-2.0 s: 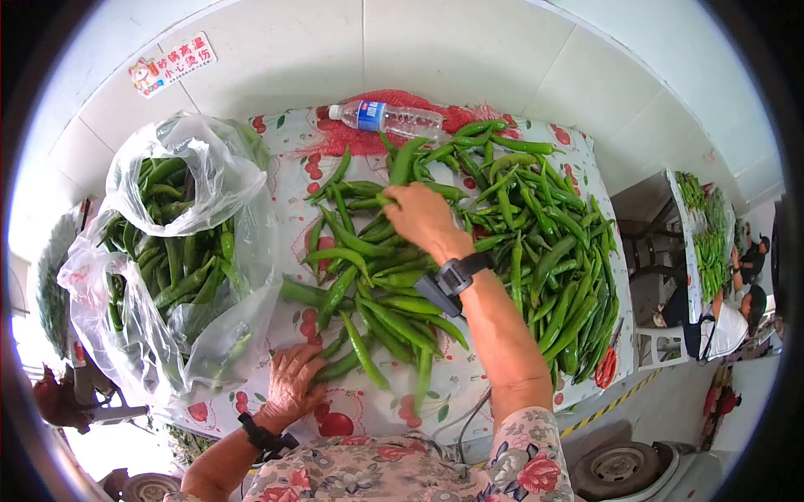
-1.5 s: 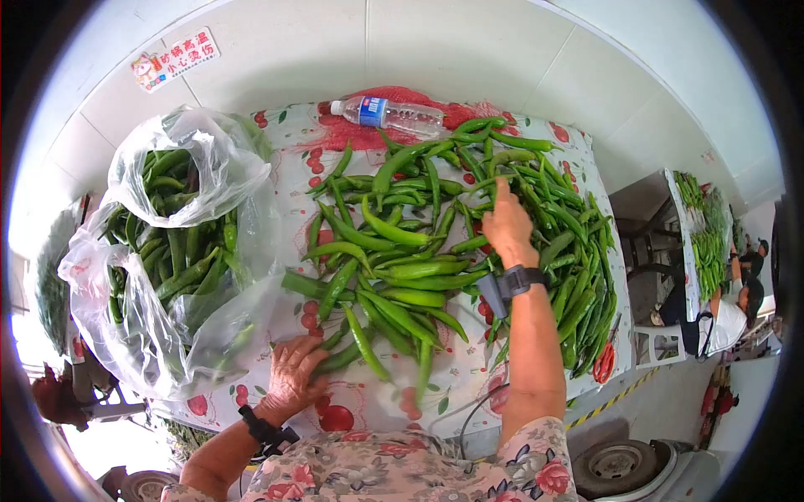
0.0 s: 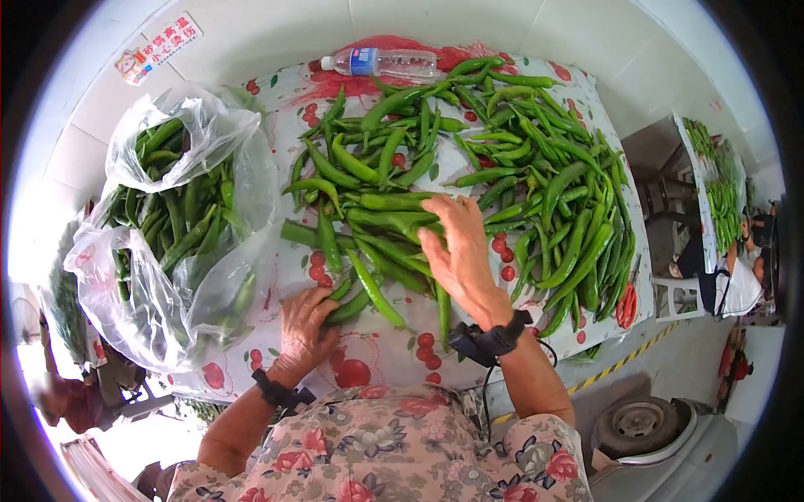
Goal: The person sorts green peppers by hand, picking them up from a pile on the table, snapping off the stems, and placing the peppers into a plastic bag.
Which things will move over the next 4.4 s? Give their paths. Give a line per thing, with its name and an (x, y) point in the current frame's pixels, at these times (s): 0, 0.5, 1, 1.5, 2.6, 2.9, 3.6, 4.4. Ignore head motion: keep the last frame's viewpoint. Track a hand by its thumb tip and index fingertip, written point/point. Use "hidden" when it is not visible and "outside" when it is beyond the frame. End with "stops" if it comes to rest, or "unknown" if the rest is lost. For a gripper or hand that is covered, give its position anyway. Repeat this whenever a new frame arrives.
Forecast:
long light green pepper: hidden hidden hidden hidden (553, 238) (513, 238) (474, 251) (482, 270)
tapered bright green pepper: hidden hidden hidden hidden (526, 235) (533, 202) (515, 207) hidden
right hand: (428, 231)/(432, 203) (460, 208)/(464, 189) (456, 236)/(457, 218) (580, 255)/(576, 245) (519, 253)/(553, 237) (499, 263)/(527, 229) (484, 255)/(505, 227) (418, 211)/(423, 177)

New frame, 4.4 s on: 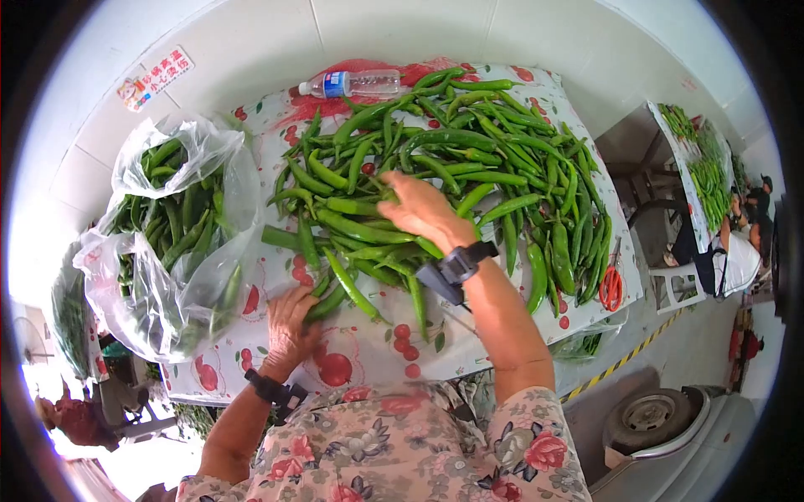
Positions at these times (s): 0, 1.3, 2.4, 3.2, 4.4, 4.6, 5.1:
small green pepper stub: hidden hidden hidden (492, 153) (571, 331) (579, 364) (527, 397)
right hand: (382, 207)/(387, 179) (429, 204)/(443, 183) (510, 154)/(512, 137) (499, 154)/(491, 141) (580, 336)/(564, 319) (590, 367)/(583, 352) (536, 394)/(531, 389)

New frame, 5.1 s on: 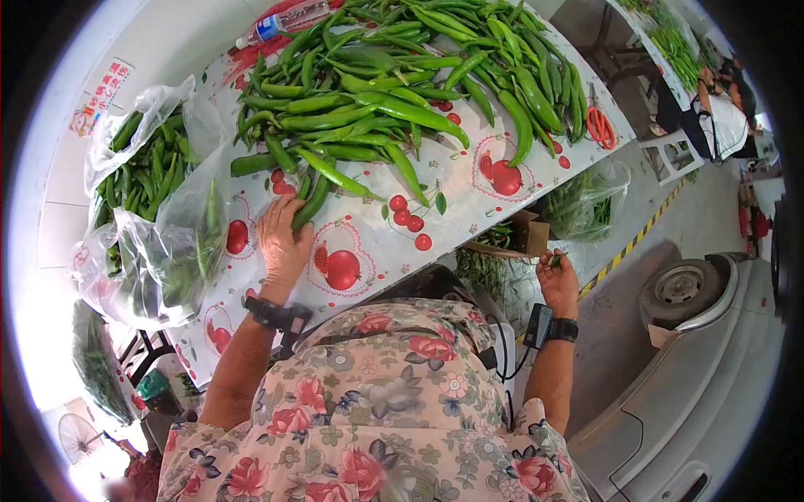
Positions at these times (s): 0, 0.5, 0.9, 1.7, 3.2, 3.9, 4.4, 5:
long light green pepper: (417, 115) (417, 115) (417, 115) (417, 115) (417, 115) (289, 122) (263, 123) (319, 134)
right hand: (564, 255)/(557, 251) (557, 238)/(556, 237) (578, 189)/(577, 184) (376, 67)/(387, 50) (346, 97)/(339, 72) (319, 160)/(299, 115) (309, 169)/(288, 138) (398, 108)/(394, 76)

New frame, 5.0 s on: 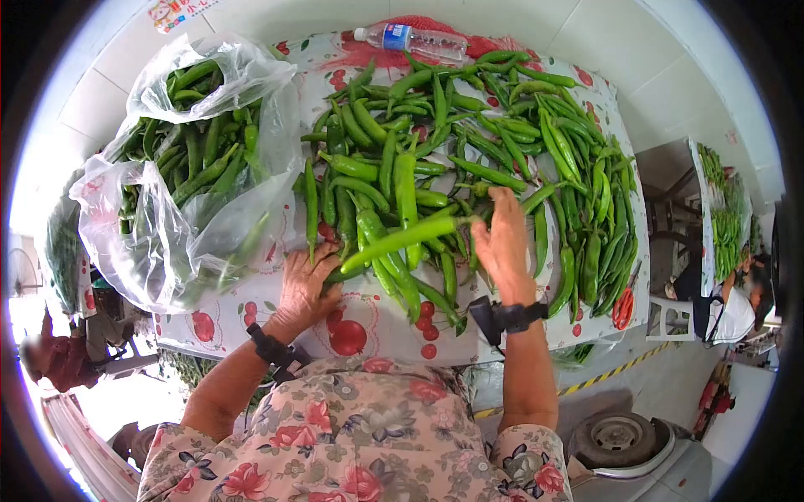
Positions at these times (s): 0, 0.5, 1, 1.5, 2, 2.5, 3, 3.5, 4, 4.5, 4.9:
short broken green pepper: hidden hidden hidden hidden hidden hidden (504, 200) (548, 175) (532, 181) (543, 131) (529, 160)
long light green pepper: (402, 238) (446, 303) stops
right hand: (477, 224)/(492, 192) (455, 250)/(458, 221) (536, 242)/(550, 219) (434, 246)/(433, 216) (487, 193)/(492, 173) (476, 219)/(485, 201) (508, 215)/(511, 191) (546, 187)/(558, 168) (536, 192)/(536, 169) (545, 139)/(549, 119) (536, 174)/(531, 150)

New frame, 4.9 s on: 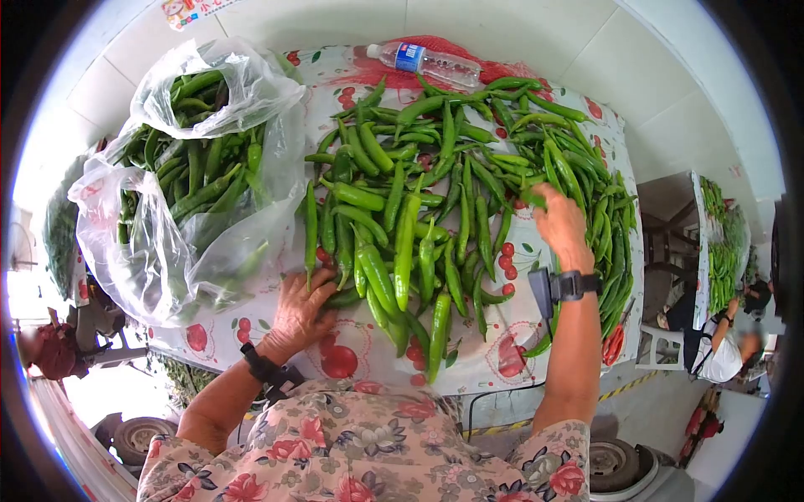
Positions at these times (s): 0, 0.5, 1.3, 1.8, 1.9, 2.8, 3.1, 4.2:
short broken green pepper: (533, 198) (533, 233) (582, 360) (537, 408) (532, 406) hidden hidden hidden
hook-tipped green pepper: (556, 315) (556, 315) (556, 315) (556, 315) (556, 315) (553, 309) (520, 294) (489, 317)
plump pale green pepper: hidden hidden (583, 302) (583, 302) (583, 302) (583, 302) (583, 302) (542, 295)
right hand: (539, 213)/(536, 188) (539, 239)/(536, 229) (594, 364)/(586, 349) (542, 409)/(539, 405) (539, 409)/(534, 402) (543, 338)/(557, 333) (518, 323)/(538, 313) (541, 325)/(560, 307)

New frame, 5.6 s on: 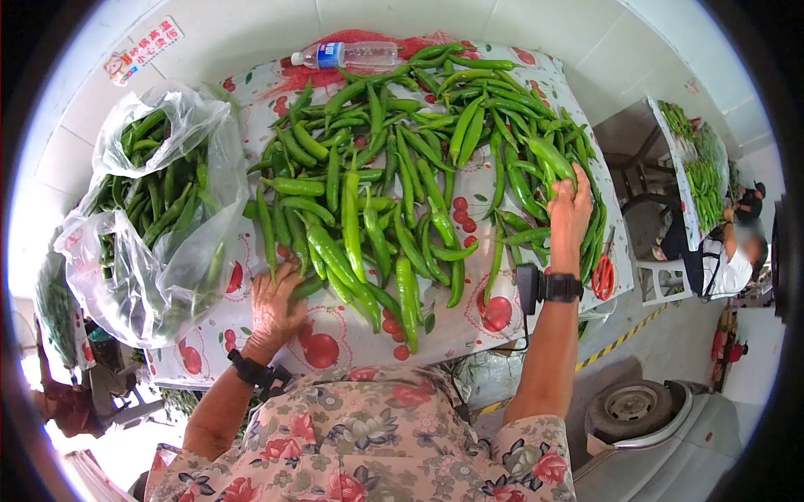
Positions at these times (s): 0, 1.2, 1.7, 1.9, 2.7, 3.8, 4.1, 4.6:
plump pale green pepper: (550, 157) (534, 177) (541, 192) (520, 200) (445, 193) (403, 242) stops
long dark green pepper: hidden hidden (488, 173) (488, 173) hidden (496, 194) (467, 199) (467, 199)
right hand: (564, 181)/(571, 167) (552, 208)/(556, 188) (555, 209)/(558, 196) (538, 219)/(537, 204) (470, 228)/(476, 206) (506, 237)/(521, 219) (527, 209)/(544, 190) (535, 200)/(534, 183)

